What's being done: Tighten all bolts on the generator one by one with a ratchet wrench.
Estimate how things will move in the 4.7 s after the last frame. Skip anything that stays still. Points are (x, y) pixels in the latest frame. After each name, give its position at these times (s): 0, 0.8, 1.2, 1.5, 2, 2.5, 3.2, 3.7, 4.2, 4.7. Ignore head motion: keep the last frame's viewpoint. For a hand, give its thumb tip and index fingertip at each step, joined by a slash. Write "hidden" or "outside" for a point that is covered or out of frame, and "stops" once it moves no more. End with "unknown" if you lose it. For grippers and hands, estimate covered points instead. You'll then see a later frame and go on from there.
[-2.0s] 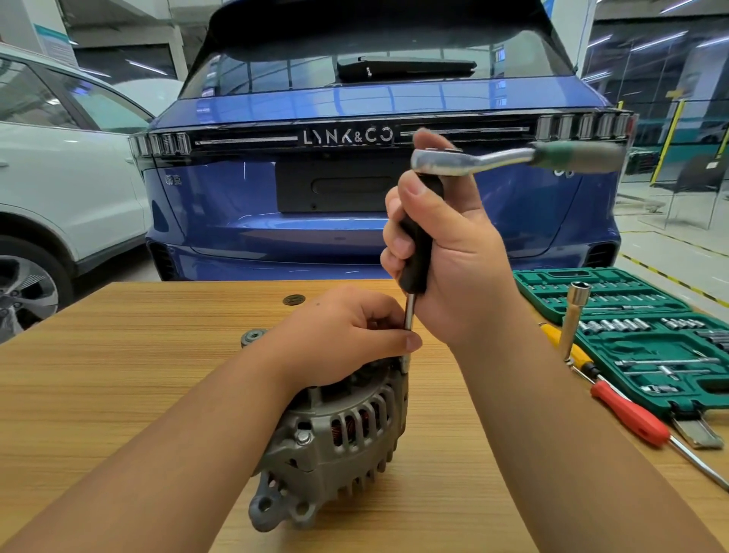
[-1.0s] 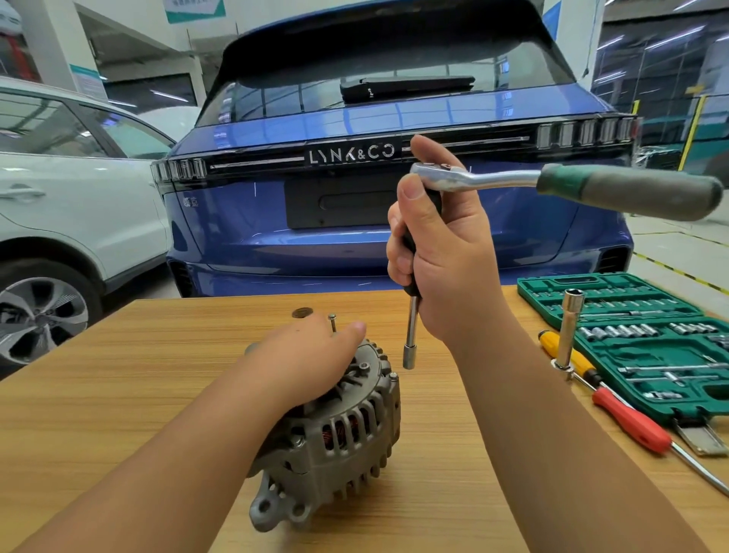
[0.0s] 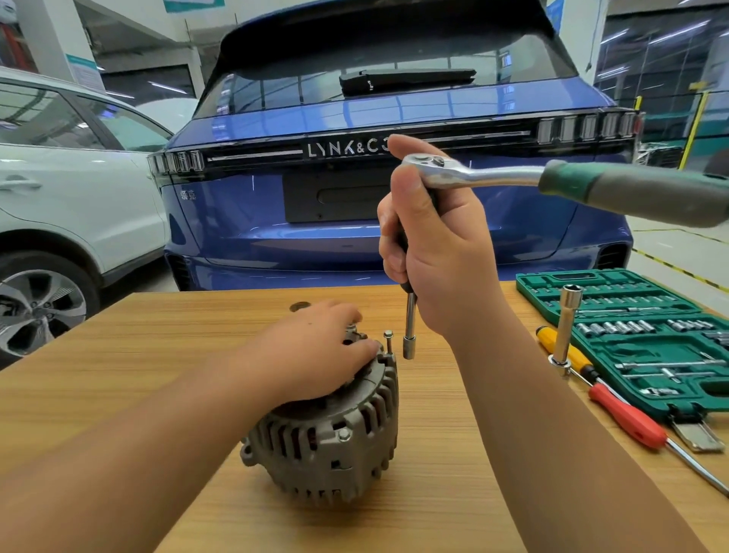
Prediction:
ratchet wrench with green-grey handle and black extension: (451, 174) (402, 124) (402, 142) (382, 144) (390, 146) (411, 135) (377, 188) (367, 150) (291, 150) (385, 150)
grey metal generator (alternator): (326, 417) (314, 424) (311, 425) (308, 426) (316, 431) stops
left hand: (383, 335)/(370, 310) (389, 354)/(387, 335) (385, 349)/(384, 340) (400, 328)/(396, 326) (399, 311)/(400, 333) (398, 310)/(399, 334) (403, 316)/(401, 347) (400, 314)/(397, 350) (402, 315)/(403, 345) (405, 313)/(398, 350)
right hand: (394, 168)/(383, 149) (406, 101)/(362, 138) (425, 112)/(348, 157) (393, 115)/(318, 182) (392, 129)/(352, 166) (367, 128)/(340, 110) (335, 140)/(338, 174) (361, 142)/(344, 137) (312, 143)/(344, 185) (380, 123)/(367, 133)

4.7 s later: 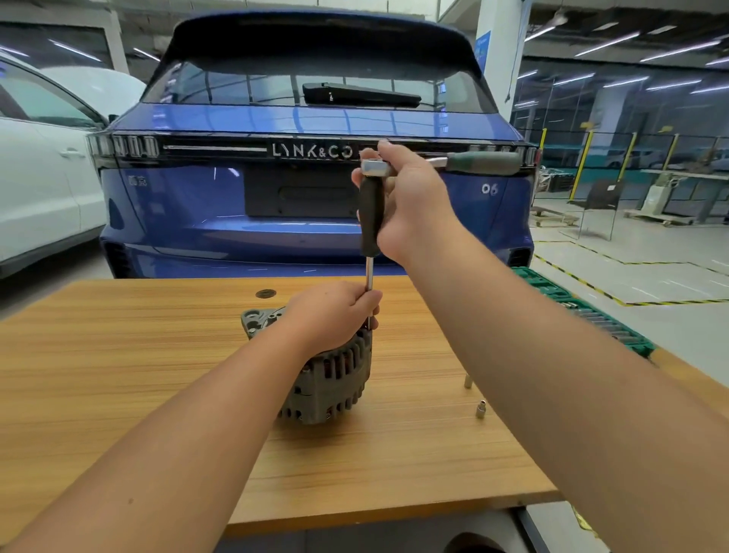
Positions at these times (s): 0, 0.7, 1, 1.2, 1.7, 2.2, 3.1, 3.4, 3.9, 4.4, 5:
ratchet wrench with green-grey handle and black extension: (375, 169) (316, 162) (371, 193) (384, 172) (336, 169) (315, 163) (336, 171) (311, 168) (369, 175) (329, 169) (321, 161)
right hand: (373, 150)/(363, 156) (333, 158)/(354, 190) (343, 164)/(341, 187) (372, 156)/(359, 163) (342, 173)/(337, 165) (344, 158)/(359, 176) (341, 178)/(333, 163) (328, 164)/(334, 184) (349, 163)/(340, 170) (340, 175)/(335, 165) (337, 163)/(354, 186)

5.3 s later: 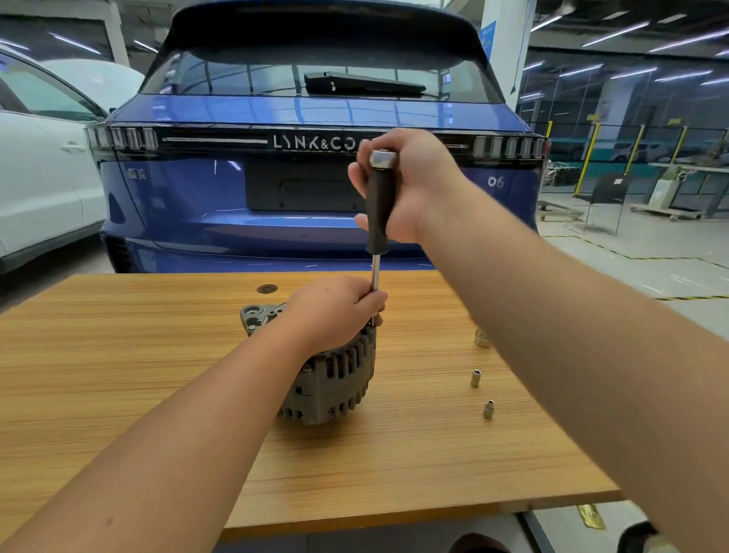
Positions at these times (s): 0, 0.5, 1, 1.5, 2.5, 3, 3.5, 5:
ratchet wrench with green-grey handle and black extension: (383, 163) (344, 160) (313, 157) (378, 167) (315, 163) (378, 171) (381, 164) (363, 164)
right hand: (368, 146)/(358, 148) (338, 163)/(336, 157) (328, 155)/(340, 181) (352, 155)/(348, 172) (333, 163)/(313, 145) (353, 156)/(346, 174) (375, 150)/(382, 155) (368, 131)/(363, 139)

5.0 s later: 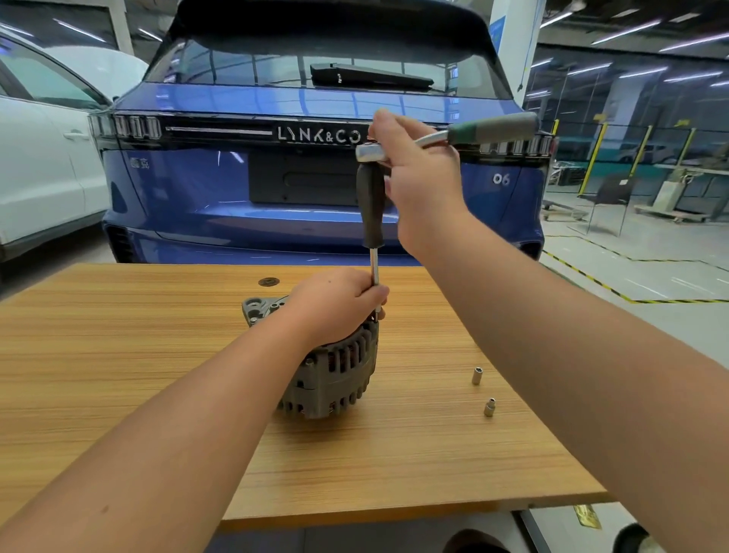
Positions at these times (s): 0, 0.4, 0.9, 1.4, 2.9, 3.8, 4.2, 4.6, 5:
ratchet wrench with green-grey handle and black extension: (371, 155) (336, 149) (385, 180) (383, 158) (378, 159) (311, 150) (389, 167) (386, 162) (338, 160)
right hand: (378, 121)/(372, 130) (341, 155)/(342, 152) (346, 147)/(354, 174) (383, 129)/(372, 142) (372, 143)/(392, 149) (320, 149)/(364, 182) (350, 145)/(350, 162) (381, 144)/(394, 147) (361, 161)/(345, 160)

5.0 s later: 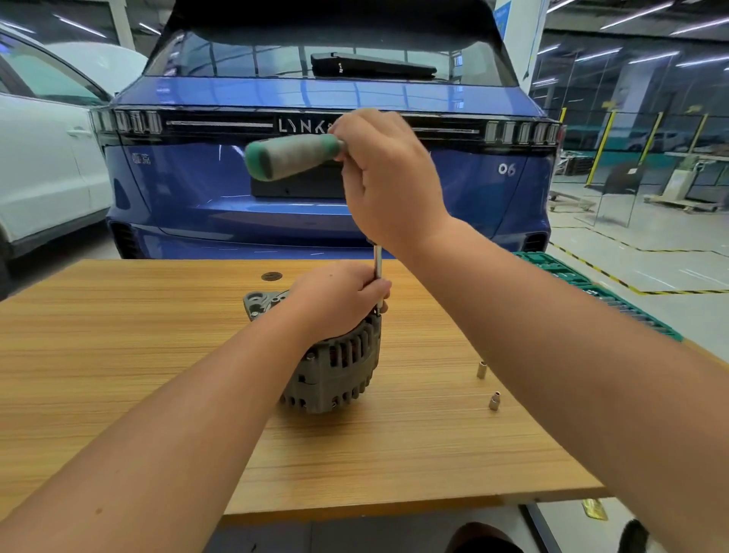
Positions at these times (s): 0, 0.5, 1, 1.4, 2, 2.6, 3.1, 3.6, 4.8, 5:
ratchet wrench with green-grey handle and black extension: (337, 148) (306, 144) (389, 149) (395, 143) (314, 149) (382, 151) (392, 147) (332, 148) (343, 147) (346, 147)
right hand: (361, 149)/(344, 148) (309, 141)/(356, 175) (370, 131)/(367, 131) (376, 144)/(392, 138) (322, 147)/(319, 151) (360, 136)/(348, 142) (371, 150)/(386, 142) (337, 149)/(327, 125) (365, 155)/(352, 149) (346, 160)/(338, 126)

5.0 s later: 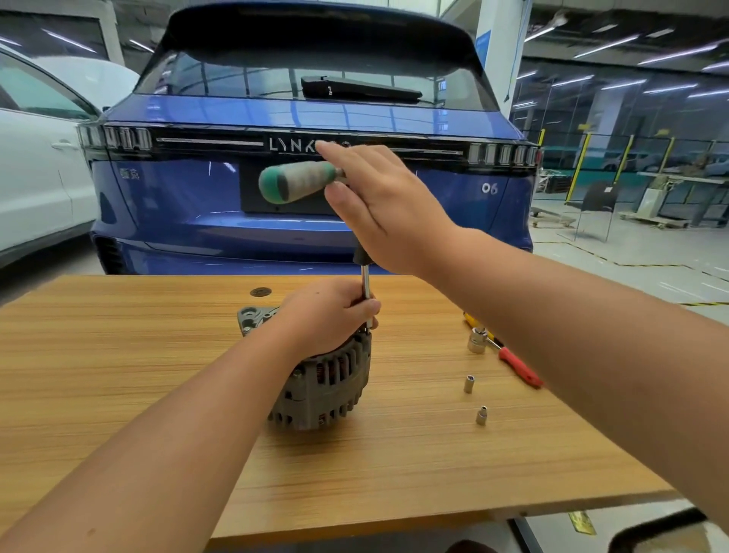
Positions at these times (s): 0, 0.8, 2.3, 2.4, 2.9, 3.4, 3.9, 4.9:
ratchet wrench with green-grey handle and black extension: (336, 172) (370, 178) (369, 212) (376, 197) (373, 182) (367, 177) (357, 177) (382, 183)
right hand: (336, 185)/(328, 152) (338, 162)/(332, 171) (317, 162)/(342, 186) (332, 161)/(340, 182) (362, 165)/(375, 168) (355, 182)/(362, 182) (352, 176)/(327, 168) (374, 164)/(389, 165)

